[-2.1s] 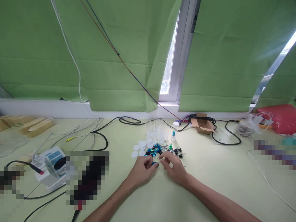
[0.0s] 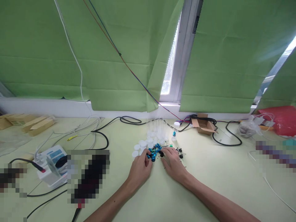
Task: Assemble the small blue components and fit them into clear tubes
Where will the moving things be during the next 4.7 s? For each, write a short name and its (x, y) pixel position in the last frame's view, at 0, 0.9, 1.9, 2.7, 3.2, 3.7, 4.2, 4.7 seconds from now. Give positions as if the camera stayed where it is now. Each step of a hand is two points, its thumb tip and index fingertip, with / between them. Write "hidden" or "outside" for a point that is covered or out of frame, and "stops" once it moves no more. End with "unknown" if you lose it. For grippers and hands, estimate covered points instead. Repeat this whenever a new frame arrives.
small blue component with metal pin: (153, 158) (153, 158) (157, 162) (163, 163) (162, 163) (168, 154) (165, 145) (164, 126)
left hand: (150, 160)/(152, 156) (154, 160)/(159, 154) (155, 163)/(161, 156) (155, 161)/(158, 159) (155, 161)/(158, 159) (155, 162)/(158, 162) stops
right hand: (164, 158)/(160, 151) (165, 158)/(161, 151) (164, 157)/(161, 158) (165, 157)/(163, 159) (165, 156)/(163, 158) (171, 147)/(170, 150) (168, 136)/(169, 140) (169, 119)/(170, 121)

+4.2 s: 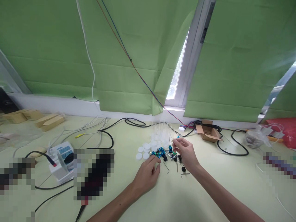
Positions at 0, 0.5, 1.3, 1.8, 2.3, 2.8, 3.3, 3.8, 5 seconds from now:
small blue component with metal pin: (170, 149) (170, 129) (170, 133) (169, 136) (168, 137) (168, 137) (168, 137) (167, 138) (162, 141)
clear plastic tube: hidden hidden hidden (168, 141) (168, 141) (168, 141) (167, 142) (166, 142) (161, 146)
left hand: (158, 165)/(162, 165) (158, 165)/(162, 166) (159, 166)/(162, 167) (159, 166)/(162, 168) (159, 166)/(162, 168) (159, 167)/(162, 169) (159, 167)/(163, 169) (159, 167)/(163, 170) (157, 159)/(156, 151)
right hand: (174, 140)/(174, 143) (175, 123)/(176, 124) (172, 126)/(172, 128) (171, 128)/(170, 131) (171, 129)/(170, 133) (170, 130)/(170, 133) (170, 131)/(170, 134) (170, 131)/(169, 134) (166, 132)/(165, 136)

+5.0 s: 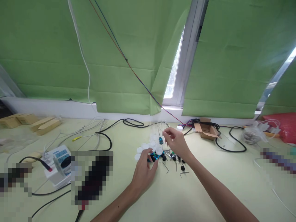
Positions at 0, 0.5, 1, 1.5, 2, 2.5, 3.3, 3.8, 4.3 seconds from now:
small blue component with metal pin: (160, 141) (154, 148) (154, 149) (154, 149) (155, 150) (158, 152) (161, 151) stops
clear plastic tube: (160, 146) (152, 156) (152, 159) (152, 159) (153, 161) (154, 162) stops
left hand: (156, 160)/(154, 152) (158, 160)/(157, 158) (155, 164)/(156, 160) (154, 166)/(155, 163) (154, 167)/(156, 163) (156, 169)/(158, 164) (156, 172)/(157, 168) stops
right hand: (164, 132)/(163, 136) (157, 139)/(158, 144) (156, 141)/(159, 144) (157, 140)/(159, 142) (159, 142)/(160, 144) (160, 142)/(164, 146) (162, 138)/(166, 143) (162, 137)/(164, 142) (161, 136)/(163, 142)

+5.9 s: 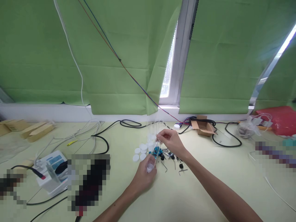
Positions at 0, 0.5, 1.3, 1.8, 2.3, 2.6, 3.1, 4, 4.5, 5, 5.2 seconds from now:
small blue component with metal pin: (156, 150) (156, 150) (156, 151) (155, 151) (152, 151) (152, 151) (152, 152) (152, 152) (153, 154) (156, 160) (157, 163)
clear plastic tube: (152, 162) (151, 162) (151, 162) (151, 162) (149, 160) (149, 160) (149, 161) (148, 161) (149, 162) (151, 167) (152, 169)
left hand: (155, 169)/(155, 166) (156, 168)/(156, 165) (156, 167)/(156, 164) (157, 165)/(155, 164) (157, 159)/(152, 163) (157, 159)/(152, 163) (157, 159)/(152, 164) (157, 159)/(154, 162) (158, 161)/(156, 162) (159, 168)/(155, 170) (158, 171)/(155, 173)
right hand: (157, 136)/(159, 140) (156, 136)/(158, 140) (156, 135)/(160, 132) (158, 132)/(158, 135) (152, 144)/(154, 133) (151, 145)/(154, 134) (151, 145)/(154, 135) (151, 145)/(155, 137) (158, 133)/(161, 139) (168, 146)/(163, 145) (171, 152)/(161, 149)

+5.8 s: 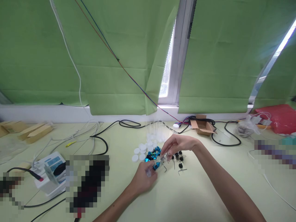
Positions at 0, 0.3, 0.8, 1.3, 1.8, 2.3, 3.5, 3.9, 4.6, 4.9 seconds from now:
small blue component with metal pin: (156, 166) (155, 167) (155, 168) (155, 169) (154, 170) (154, 171) (150, 159) (149, 159) (147, 160) (147, 160)
clear plastic tube: (151, 170) (151, 171) (152, 171) (152, 171) (153, 172) (153, 173) (149, 161) stops
left hand: (156, 174)/(152, 175) (156, 175)/(153, 175) (155, 174)/(152, 175) (154, 175)/(151, 175) (154, 176)/(151, 175) (153, 178)/(150, 175) (157, 160)/(153, 164) (156, 159)/(153, 163) (154, 159)/(155, 157) (154, 160)/(154, 157)
right hand: (170, 156)/(162, 154) (170, 158)/(162, 156) (168, 159)/(160, 158) (169, 162)/(160, 160) (168, 164)/(160, 161) (168, 167)/(160, 162) (157, 142)/(155, 146) (148, 155)/(149, 148) (149, 159)/(149, 151) (150, 152)/(150, 148)

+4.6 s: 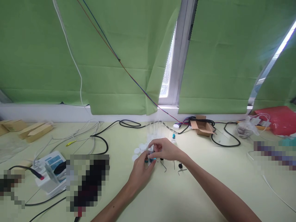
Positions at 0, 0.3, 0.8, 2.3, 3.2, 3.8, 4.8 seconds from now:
small blue component with metal pin: (147, 160) (147, 160) (148, 160) (151, 159) (156, 159) stops
clear plastic tube: (148, 160) (147, 160) (148, 160) (151, 161) (156, 162) stops
round white cap: (135, 158) (135, 158) (135, 158) (135, 158) hidden hidden (143, 153)
left hand: (154, 159)/(155, 157) (155, 160)/(154, 157) (155, 161)/(154, 155) (155, 160)/(152, 151) (138, 157)/(141, 153) (133, 163)/(140, 155) (141, 153)/(146, 154)
right hand: (149, 158)/(149, 151) (151, 152)/(150, 148) (155, 143)/(155, 144) (165, 161)/(162, 158) (164, 163)/(164, 151) (163, 167)/(160, 156) (170, 163)/(168, 167)

